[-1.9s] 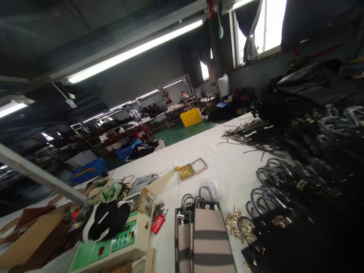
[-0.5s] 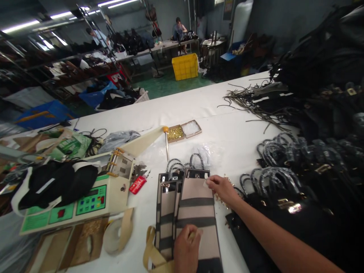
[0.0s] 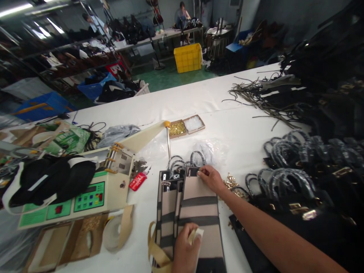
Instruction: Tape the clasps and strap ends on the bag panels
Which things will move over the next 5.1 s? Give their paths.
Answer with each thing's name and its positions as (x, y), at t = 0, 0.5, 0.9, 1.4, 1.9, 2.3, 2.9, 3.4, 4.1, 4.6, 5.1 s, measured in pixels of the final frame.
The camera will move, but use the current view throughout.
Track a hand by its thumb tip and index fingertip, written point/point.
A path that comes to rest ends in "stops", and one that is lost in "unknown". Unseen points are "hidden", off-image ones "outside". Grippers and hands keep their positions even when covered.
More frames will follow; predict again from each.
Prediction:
long beige tape strip: (158, 252) (160, 265) (159, 272) (156, 266) (155, 267) (154, 271) outside outside outside outside outside
beige striped bag panel: (200, 218) (200, 218) (200, 218) (200, 218) (200, 218) (200, 218) (202, 224) (210, 231) (225, 232) (228, 227) (235, 229)
left hand: (198, 235)/(199, 229) (203, 233)/(199, 243) (208, 238)/(204, 239) (203, 232)/(204, 238) (199, 235)/(200, 232) (198, 235)/(196, 228) (188, 242)/(187, 243) (187, 234)/(187, 239) (188, 223)/(189, 226) (167, 231)/(168, 231) (172, 232)/(172, 236)
right hand: (200, 173)/(200, 171) (210, 190)/(208, 189) (213, 233)/(211, 235) (202, 196)/(203, 200) (191, 172)/(191, 173) (201, 181)/(201, 178) (207, 181)/(210, 176) (228, 184)/(226, 182) (227, 185)/(229, 173) (208, 204)/(204, 199) (199, 198)/(202, 189)

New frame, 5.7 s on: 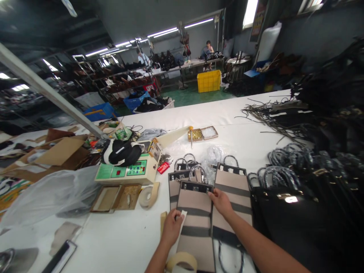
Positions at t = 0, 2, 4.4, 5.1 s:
long beige tape strip: (169, 249) (167, 249) (168, 243) (172, 235)
left hand: (183, 214)/(181, 220) outside (204, 247)/(204, 244) (205, 240)/(206, 243)
right hand: (210, 192)/(212, 197) (212, 246)/(217, 255) (199, 228)/(201, 228) (211, 196)/(211, 198)

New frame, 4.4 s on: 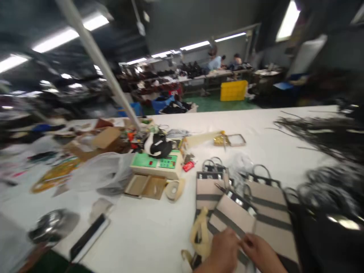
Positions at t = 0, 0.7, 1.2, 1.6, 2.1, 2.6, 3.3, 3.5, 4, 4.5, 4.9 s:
long beige tape strip: (200, 234) (201, 228) (203, 229) (204, 230) (206, 231) (207, 227) (206, 227) (205, 227) (204, 228) (202, 228) (202, 226)
right hand: (231, 229)/(233, 229) (243, 201)/(243, 203) unknown

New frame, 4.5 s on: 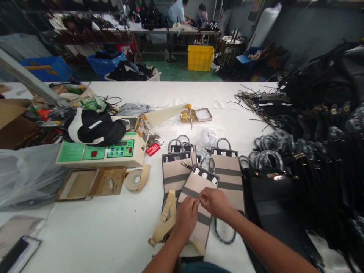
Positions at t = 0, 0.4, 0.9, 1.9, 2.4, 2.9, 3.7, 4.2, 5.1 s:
long beige tape strip: (167, 220) (166, 218) (162, 219) (171, 236) (161, 225) (160, 226) (158, 229) (156, 231) (159, 225)
left hand: (196, 202)/(198, 206) (195, 201)/(197, 205) (193, 208)/(196, 204) (204, 227)/(205, 225) (194, 207)/(196, 211) (190, 213)/(192, 210) unknown
right hand: (203, 199)/(202, 202) (193, 160)/(192, 163) (186, 155)/(186, 155) (210, 225)/(209, 225) (191, 167)/(191, 171) (175, 158)/(176, 159) unknown

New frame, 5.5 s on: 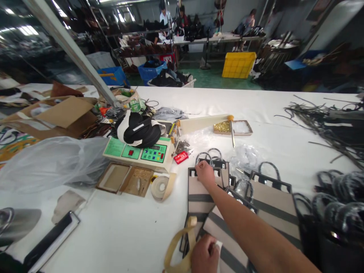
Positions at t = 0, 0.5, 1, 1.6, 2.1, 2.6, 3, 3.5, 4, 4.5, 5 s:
long beige tape strip: (181, 246) (181, 250) (176, 272) (189, 260) (187, 247) (181, 245) (184, 249) (183, 256) (182, 247) (180, 243) (180, 246)
beige striped bag panel: (201, 201) (201, 202) (191, 216) (194, 211) stops
left hand: (215, 248)/(217, 248) (222, 256)/(221, 262) (223, 260)/(212, 236) (225, 234)/(226, 235) (228, 225)/(228, 232) (222, 233)/(221, 233) (226, 233)/(222, 223) (223, 234)/(223, 241) (229, 234)/(229, 242) (221, 227)/(219, 236) (219, 221)/(214, 235)
right hand: (197, 167)/(198, 168) (217, 179)/(218, 172) (212, 192)/(210, 184) (233, 234)/(231, 234) (232, 185)/(230, 188) (226, 168)/(228, 163) (233, 166)/(233, 164) (230, 230)/(229, 232) (219, 174)/(218, 177) (215, 164)/(215, 166) (221, 165)/(219, 162)

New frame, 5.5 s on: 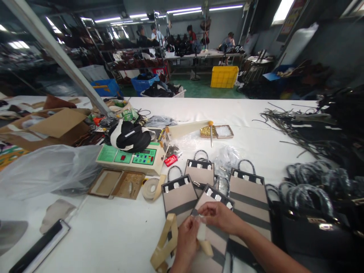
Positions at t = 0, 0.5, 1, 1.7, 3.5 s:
long beige tape strip: (166, 241) (165, 242) (163, 236) (166, 232) (181, 203)
beige striped bag panel: (210, 234) (210, 234) (210, 234) (210, 234) (200, 202)
left hand: (200, 216)/(201, 223) (203, 221)/(203, 219) (196, 216)/(200, 222) (198, 217)/(200, 224) (183, 176)/(182, 172)
right hand: (200, 219)/(198, 215) (207, 214)/(203, 216) (196, 200)/(196, 203) (191, 162)/(193, 161) (213, 170)/(215, 167)

